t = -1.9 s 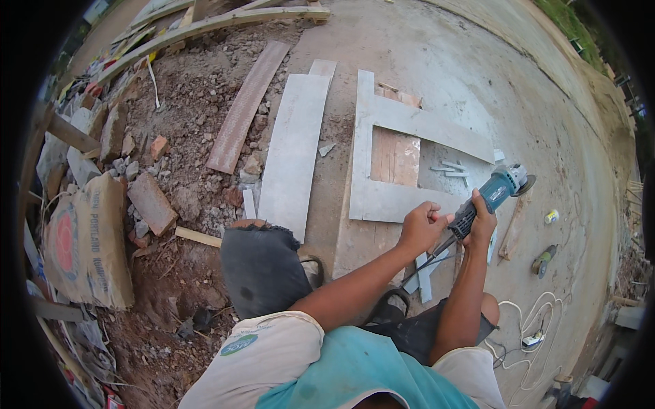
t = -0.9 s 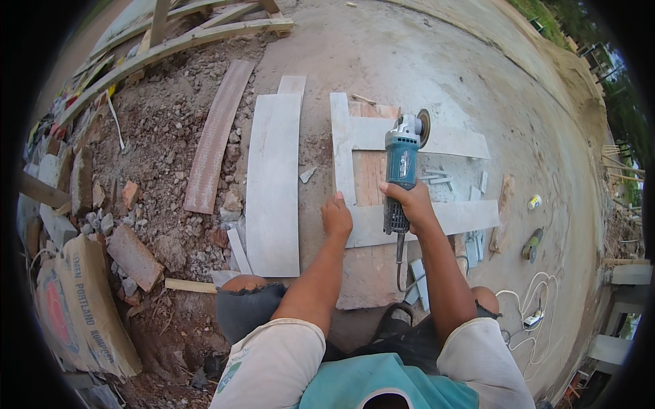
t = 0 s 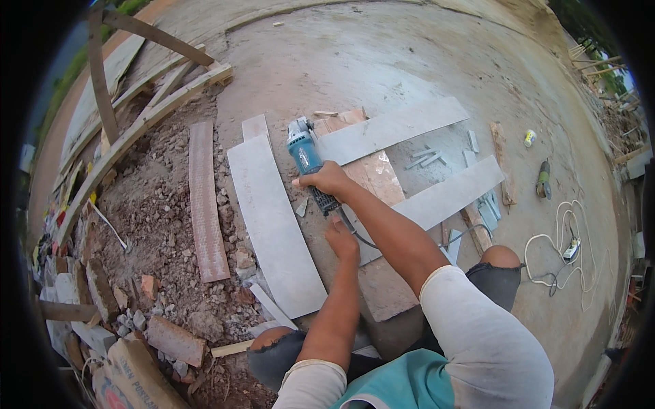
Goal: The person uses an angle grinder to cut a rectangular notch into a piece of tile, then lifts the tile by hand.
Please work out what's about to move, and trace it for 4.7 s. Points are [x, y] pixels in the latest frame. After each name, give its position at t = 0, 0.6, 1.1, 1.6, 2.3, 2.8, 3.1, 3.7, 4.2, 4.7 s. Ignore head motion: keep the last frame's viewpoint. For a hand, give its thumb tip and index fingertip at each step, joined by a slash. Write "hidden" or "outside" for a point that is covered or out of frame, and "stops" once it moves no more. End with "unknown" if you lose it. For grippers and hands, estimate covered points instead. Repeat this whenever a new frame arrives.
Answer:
teal angle grinder: [306, 156] [309, 155] [308, 156] [312, 161] [316, 170] [318, 178] [322, 182] [325, 188] [313, 177] [308, 157]
right hand: [297, 184]/[311, 180] [298, 182]/[313, 181] [300, 182]/[315, 181] [303, 189]/[319, 187] [307, 198]/[320, 196] [308, 205]/[323, 203] [313, 210]/[326, 207] [318, 216]/[332, 213] [304, 206]/[316, 204] [297, 183]/[311, 184]

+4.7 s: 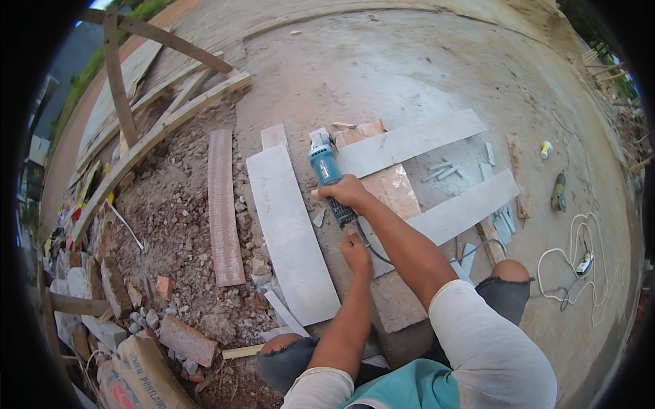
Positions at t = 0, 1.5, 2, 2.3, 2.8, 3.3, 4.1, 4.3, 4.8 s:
teal angle grinder: [326, 169] [329, 172] [330, 175] [331, 177] [332, 178] [335, 182] [339, 192] [341, 196] [343, 198]
right hand: [316, 194]/[330, 195] [321, 198]/[334, 198] [321, 200]/[333, 200] [322, 203]/[335, 201] [323, 205]/[336, 202] [325, 208]/[338, 206] [331, 220]/[343, 218] [332, 224]/[344, 221] [334, 226]/[347, 223]

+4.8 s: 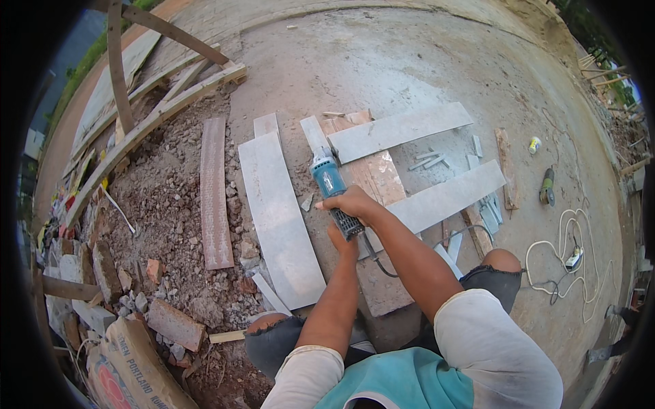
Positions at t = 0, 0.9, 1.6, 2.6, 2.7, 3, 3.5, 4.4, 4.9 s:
teal angle grinder: [330, 181] [330, 182] [402, 151] [495, 151] [497, 151] [505, 151] [512, 153] [529, 159] [515, 150]
L-shaped notched gray tile: [398, 215] [396, 216] [378, 228] [388, 210] [390, 208] [377, 225] [380, 234] [369, 237] [379, 236]
rectangular gray tile strip: [402, 128] [402, 128] [402, 128] [402, 128] [402, 128] [402, 128] [402, 128] [483, 135] [502, 136]
left hand: [347, 218]/[346, 217] [343, 217]/[346, 214] [344, 209]/[338, 213] [347, 158]/[346, 171] [348, 154]/[345, 168] [328, 180]/[332, 188] [332, 167]/[317, 171] [446, 147]/[428, 143] [351, 253]/[349, 255]
right hand: [320, 207]/[333, 206] [322, 209]/[333, 206] [394, 180]/[403, 180] [487, 170]/[488, 174] [488, 169]/[488, 173] [495, 169]/[494, 173] [502, 169]/[499, 174] [523, 165]/[515, 175] [508, 157]/[501, 167]

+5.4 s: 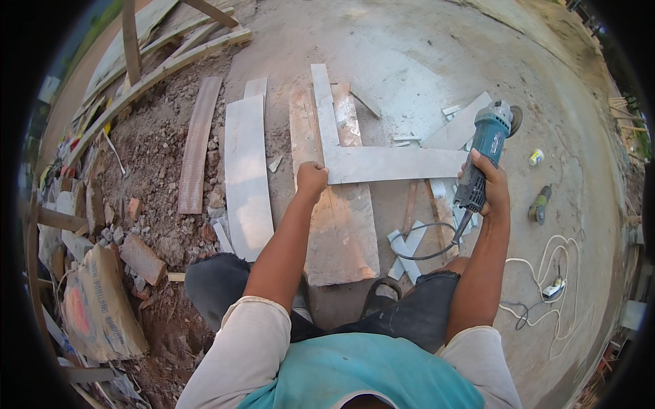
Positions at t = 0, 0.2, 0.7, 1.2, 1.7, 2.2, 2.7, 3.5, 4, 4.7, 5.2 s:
teal angle grinder: [487, 143] [483, 143] [433, 135] [402, 136] [429, 145] [369, 153] [335, 165] [326, 165] [328, 167] [328, 173] [330, 177]
left hand: [325, 173]/[321, 176] [330, 165]/[312, 161] [332, 168]/[293, 168] [334, 169]/[292, 167] [329, 169]/[290, 167] [330, 170]/[290, 169] [319, 173]/[288, 170] stops
right hand: [472, 151]/[468, 157] [469, 152]/[467, 158] [417, 153]/[420, 157] [387, 157]/[394, 161] [410, 164]/[417, 168] [350, 179]/[362, 179] [317, 192]/[337, 190] [311, 190]/[331, 189] [312, 190]/[330, 191] [312, 198]/[328, 197] [314, 202]/[327, 203]

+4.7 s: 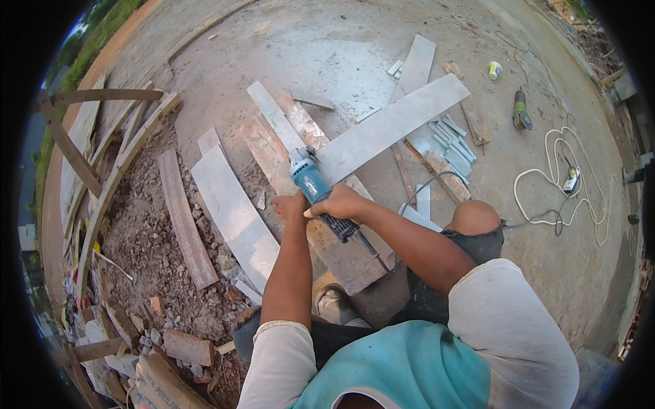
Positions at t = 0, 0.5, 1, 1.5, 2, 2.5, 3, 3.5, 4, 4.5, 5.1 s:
teal angle grinder: [312, 185] [316, 188] [321, 193] [322, 197] [325, 201] [329, 205] [333, 207] [334, 210] [326, 200] [309, 181] [308, 179]
right hand: [310, 216]/[324, 207] [313, 219]/[326, 213] [318, 226]/[329, 216] [320, 229]/[333, 222] [324, 233]/[336, 225] [328, 236]/[339, 229] [330, 241]/[344, 233] [333, 243]/[346, 236] [325, 234]/[336, 225] [308, 213]/[323, 206] [305, 210]/[320, 202]

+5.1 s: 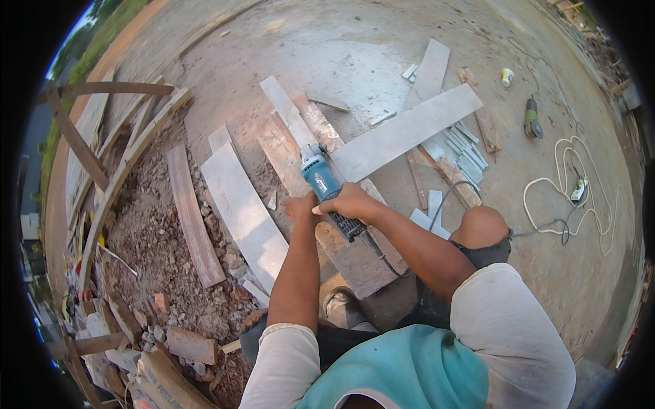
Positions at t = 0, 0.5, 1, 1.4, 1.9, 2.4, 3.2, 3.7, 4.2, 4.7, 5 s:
teal angle grinder: [322, 181] [325, 184] [329, 189] [333, 195] [336, 200] [342, 207] [348, 213] [340, 202] [322, 184] stops
right hand: [319, 212]/[333, 204] [322, 214]/[335, 207] [325, 220]/[339, 214] [330, 227]/[343, 221] [335, 232]/[346, 227] [340, 239]/[352, 232] [346, 247]/[359, 239] [339, 237]/[349, 226] [322, 216]/[335, 208] stops

